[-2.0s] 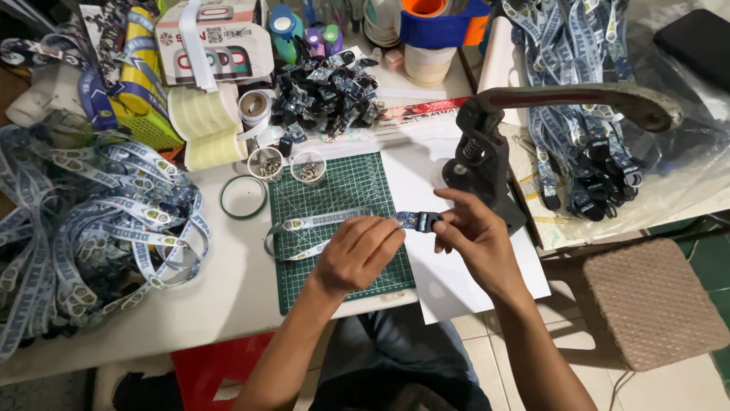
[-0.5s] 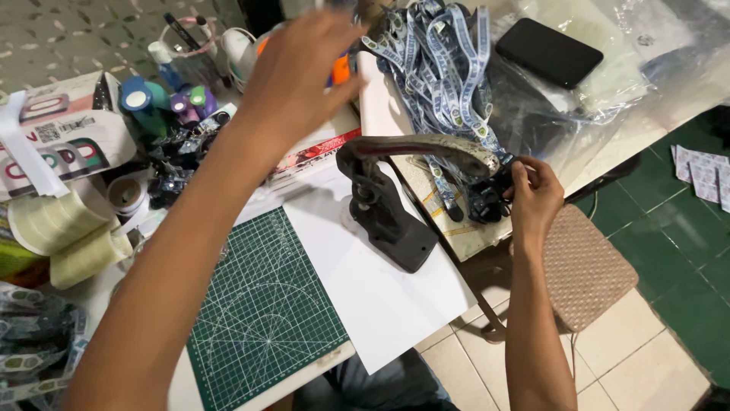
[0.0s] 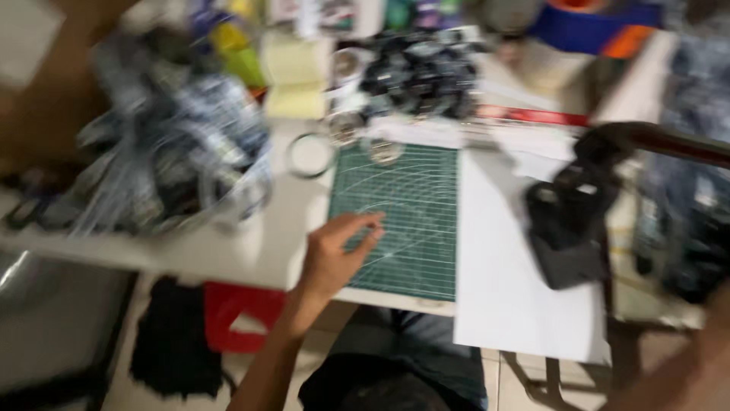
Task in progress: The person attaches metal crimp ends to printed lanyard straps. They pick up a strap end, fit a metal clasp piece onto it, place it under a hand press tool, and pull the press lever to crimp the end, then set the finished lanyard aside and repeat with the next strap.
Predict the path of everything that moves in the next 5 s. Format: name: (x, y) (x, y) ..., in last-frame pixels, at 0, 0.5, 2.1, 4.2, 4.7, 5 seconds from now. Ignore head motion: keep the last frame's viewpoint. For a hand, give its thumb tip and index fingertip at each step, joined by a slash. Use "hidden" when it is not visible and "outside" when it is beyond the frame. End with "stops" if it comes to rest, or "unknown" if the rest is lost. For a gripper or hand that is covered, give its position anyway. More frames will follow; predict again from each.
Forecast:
left hand: (380, 228)/(379, 212) (324, 242)/(319, 230) (155, 213)/(133, 213) unknown

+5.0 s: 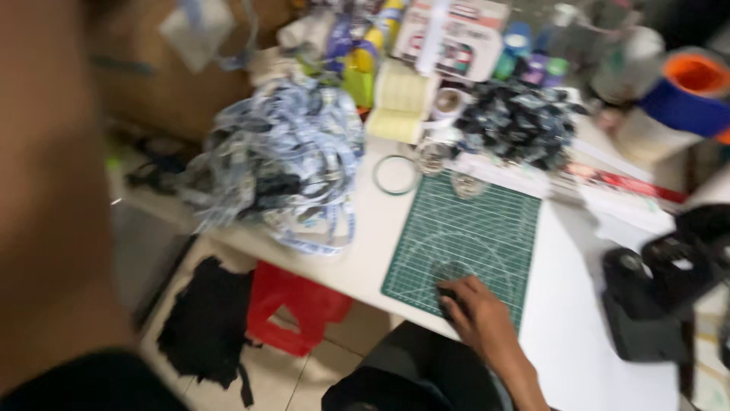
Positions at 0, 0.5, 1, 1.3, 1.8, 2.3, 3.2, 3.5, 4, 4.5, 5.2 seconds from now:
blue printed lanyard with black buckle: hidden (481, 310) (465, 336) (476, 334) (428, 318) (406, 301) (450, 272) (456, 276) (462, 279) (462, 278) (371, 276)
right hand: (444, 300)/(440, 286) (499, 293)/(486, 269) (493, 325)/(493, 310) (517, 313)/(514, 303) (495, 225)/(492, 213) (472, 181)/(475, 182) (478, 278)/(472, 272) (472, 277)/(470, 274) (474, 277)/(470, 273) (472, 276)/(481, 268) (433, 164)/(434, 161)

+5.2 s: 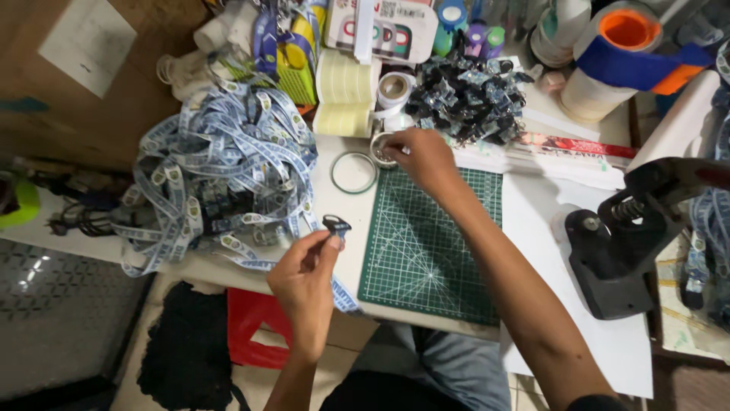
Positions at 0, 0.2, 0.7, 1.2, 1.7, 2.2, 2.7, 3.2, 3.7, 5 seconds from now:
blue printed lanyard with black buckle: (340, 280) (338, 275) (359, 244) (389, 243) (400, 256) (406, 260) (421, 254) (440, 288) (459, 308) (480, 296)
small silver rivet cap: hidden hidden hidden (431, 232) (413, 249) (417, 256) hidden hidden hidden hidden
left hand: (335, 242)/(329, 234) (338, 250)/(332, 243) (356, 252)/(349, 241) (392, 250)/(391, 236) (407, 256)/(401, 228) (410, 263)/(404, 231) (424, 256)/(416, 231) (481, 278)/(480, 257) (514, 269)/(517, 262) (583, 226)/(581, 218)
right hand: (387, 151)/(387, 148) (382, 144)/(388, 146) (393, 139)/(398, 137) (443, 232)/(436, 221) (419, 253)/(415, 248) (421, 257)/(422, 251) (437, 255)/(427, 240) (488, 282)/(486, 259) (578, 292)/(575, 269) (621, 214)/(613, 209)

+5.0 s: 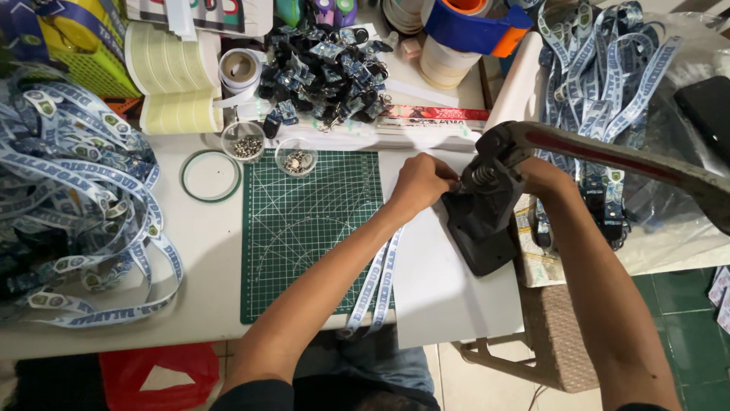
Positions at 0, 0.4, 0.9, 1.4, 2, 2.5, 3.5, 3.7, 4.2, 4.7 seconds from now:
blue printed lanyard with black buckle: (380, 272) (381, 270) (392, 281) (391, 282) (389, 287) (386, 264) (386, 264) (385, 268) (384, 265) (353, 277)
hand press metal lever: (630, 160) (630, 160) (630, 160) (623, 168) (569, 183) (593, 199) (599, 139) (596, 134) (591, 139) (599, 143)
left hand: (455, 186)/(453, 179) (452, 183)/(453, 178) (464, 199)/(464, 187) (463, 201)/(465, 187) (459, 202)/(460, 189) (566, 220)/(564, 177) (440, 166)/(440, 149) (452, 186)/(454, 167) (445, 175)/(443, 158) (367, 201)/(371, 185)
right hand: (484, 169)/(479, 164) (477, 157)/(469, 147) (493, 173)/(482, 156) (616, 175)/(623, 187) (579, 225)/(590, 248) (555, 217)/(563, 232) (565, 122)/(579, 97) (572, 126)/(566, 112) (572, 135)/(574, 126) (587, 164)/(595, 121)

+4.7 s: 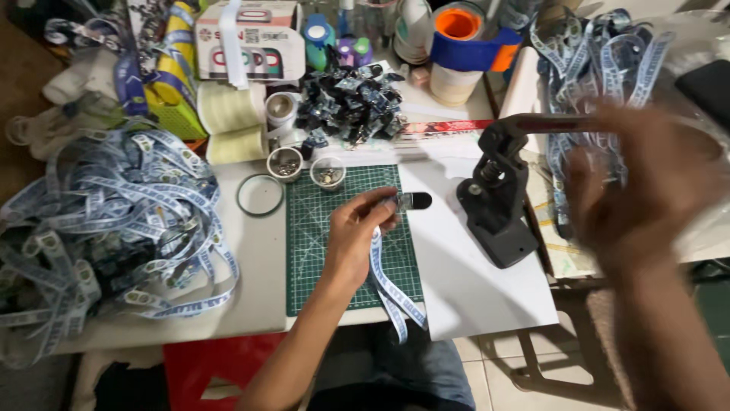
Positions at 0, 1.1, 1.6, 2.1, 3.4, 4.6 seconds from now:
blue printed lanyard with black buckle: (386, 280) (541, 265) (602, 112) hidden hidden hidden
left hand: (391, 206)/(395, 193) (366, 208)/(360, 205) unknown
right hand: (559, 134)/(561, 100) (727, 316)/outside (648, 184)/(655, 183) unknown

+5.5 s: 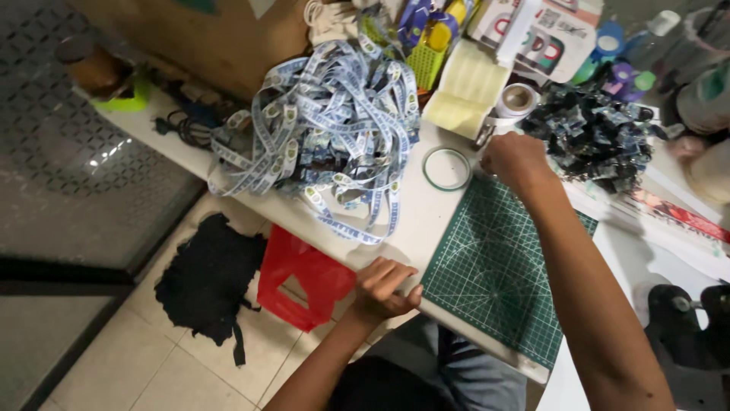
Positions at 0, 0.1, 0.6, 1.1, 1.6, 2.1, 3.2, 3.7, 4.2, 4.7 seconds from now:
blue printed lanyard with black buckle: hidden hidden hidden hidden (301, 178) (324, 180) (463, 242) (463, 242) (472, 247) (484, 246)
small silver rivet: hidden hidden hidden hidden hidden hidden hidden (542, 187) (500, 247) (495, 246)
left hand: (419, 282)/(410, 272) (420, 283)/(410, 272) (410, 277)/(405, 268) (304, 182)/(303, 165) (302, 182)/(299, 171) (317, 188)/(295, 165) (462, 226)/(463, 207) (461, 225)/(460, 204) (477, 236)/(475, 212) (486, 245)/(487, 222)
right hand: (492, 168)/(494, 168) (493, 168)/(493, 168) (493, 153)/(495, 151) (512, 207)/(511, 196) (506, 174)/(507, 167) (534, 183)/(534, 180) (534, 183)/(537, 175) (545, 181)/(540, 185) (514, 251)/(508, 241) (499, 252)/(496, 245)

